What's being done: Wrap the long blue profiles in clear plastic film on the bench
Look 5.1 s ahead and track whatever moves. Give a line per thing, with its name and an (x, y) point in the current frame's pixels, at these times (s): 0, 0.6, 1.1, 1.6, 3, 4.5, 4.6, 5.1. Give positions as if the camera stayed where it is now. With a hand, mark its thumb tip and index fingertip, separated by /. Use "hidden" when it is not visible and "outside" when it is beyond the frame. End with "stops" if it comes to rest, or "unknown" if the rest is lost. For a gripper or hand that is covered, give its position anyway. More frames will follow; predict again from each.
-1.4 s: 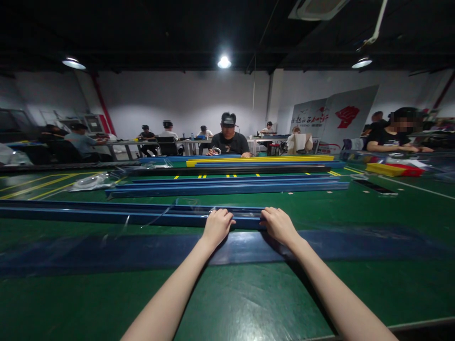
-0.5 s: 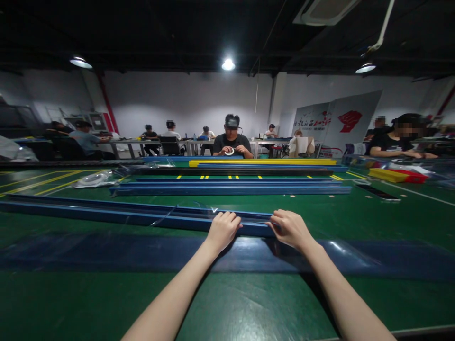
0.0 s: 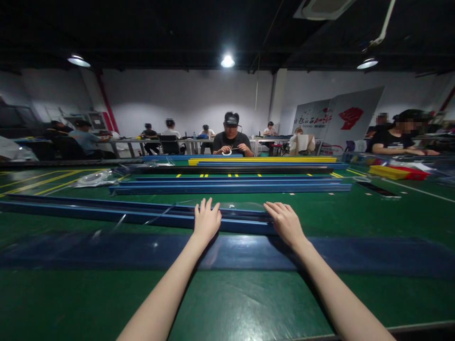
long blue channel profile: (142, 215) (145, 215) (144, 214) (149, 216) stops
left hand: (217, 212)/(219, 205) (220, 213)/(217, 206) (203, 202)/(198, 208) (237, 214)/(236, 206) (244, 229)/(245, 218) (245, 224)/(243, 219) (240, 219)/(236, 220) (235, 215)/(233, 215)
right hand: (276, 214)/(265, 206) (294, 209)/(288, 191) (281, 213)/(273, 204) (255, 225)/(252, 217) (253, 225)/(252, 219) (267, 216)/(265, 218) (270, 215)/(267, 217) (268, 216)/(269, 221)

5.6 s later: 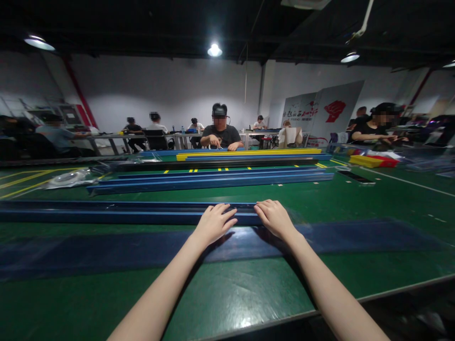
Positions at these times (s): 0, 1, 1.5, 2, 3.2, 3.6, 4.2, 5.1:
long blue channel profile: (134, 214) (135, 213) (135, 213) (136, 214) (145, 213) stops
left hand: (236, 220)/(237, 211) (238, 222)/(241, 213) (224, 207)/(219, 214) (235, 221)/(239, 212) (245, 217)/(245, 213) (242, 218)/(241, 212) (241, 218)/(240, 215) (241, 219)/(239, 215)
right hand: (255, 208)/(255, 211) (251, 213)/(251, 210) (257, 207)/(257, 210) (279, 196)/(274, 202) unknown

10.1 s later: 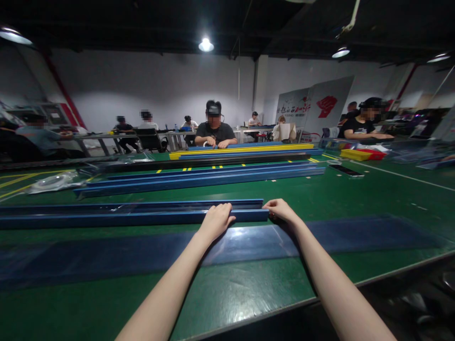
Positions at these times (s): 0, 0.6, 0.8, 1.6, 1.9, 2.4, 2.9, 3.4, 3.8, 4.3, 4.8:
long blue channel profile: (132, 215) (132, 214) (132, 214) (132, 215) (132, 215) (128, 215) (128, 215) (130, 215) (144, 215) (148, 215) (149, 215)
clear plastic film strip: (153, 209) (153, 208) (153, 208) (154, 209) (154, 209) (151, 209) (151, 209) (154, 209) (167, 209) (171, 210) (171, 210)
right hand: (264, 208)/(263, 211) (263, 208)/(262, 210) (264, 207)/(263, 211) (265, 208)/(263, 211) (265, 207)/(264, 210) (245, 209)/(245, 211) (241, 212)/(240, 216) (246, 212)/(248, 215) (266, 207)/(271, 215) (269, 204)/(272, 213) (260, 214)/(264, 213)

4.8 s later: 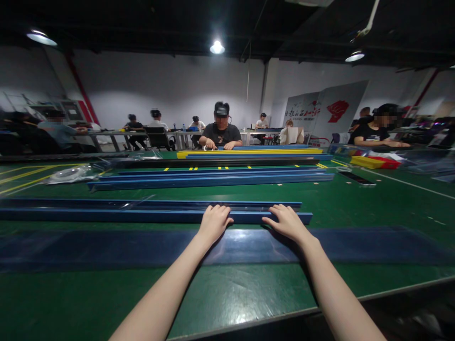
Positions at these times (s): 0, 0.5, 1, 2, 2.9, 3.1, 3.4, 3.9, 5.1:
long blue channel profile: (156, 211) (156, 212) (156, 211) (156, 211) (156, 211) (156, 212) (156, 211) (160, 212) (168, 213)
clear plastic film strip: (177, 207) (175, 208) (174, 208) (175, 207) (174, 208) (174, 208) (174, 208) (179, 208) (188, 209)
right hand: (264, 217)/(268, 216) (264, 217)/(266, 215) (264, 216)/(265, 216) (264, 216)/(265, 216) (264, 216)/(266, 216) (256, 217)/(258, 215) (252, 216)/(250, 217) (265, 216)/(263, 218) (261, 216)/(262, 216)

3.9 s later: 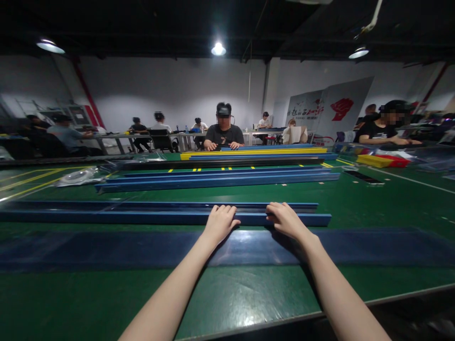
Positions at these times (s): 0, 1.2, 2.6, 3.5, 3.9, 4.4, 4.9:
right hand: (271, 217)/(269, 219) (266, 217)/(268, 217) (268, 216)/(270, 218) (268, 216)/(270, 218) (268, 216)/(270, 218) (254, 218)/(257, 218) (255, 218)/(257, 218)

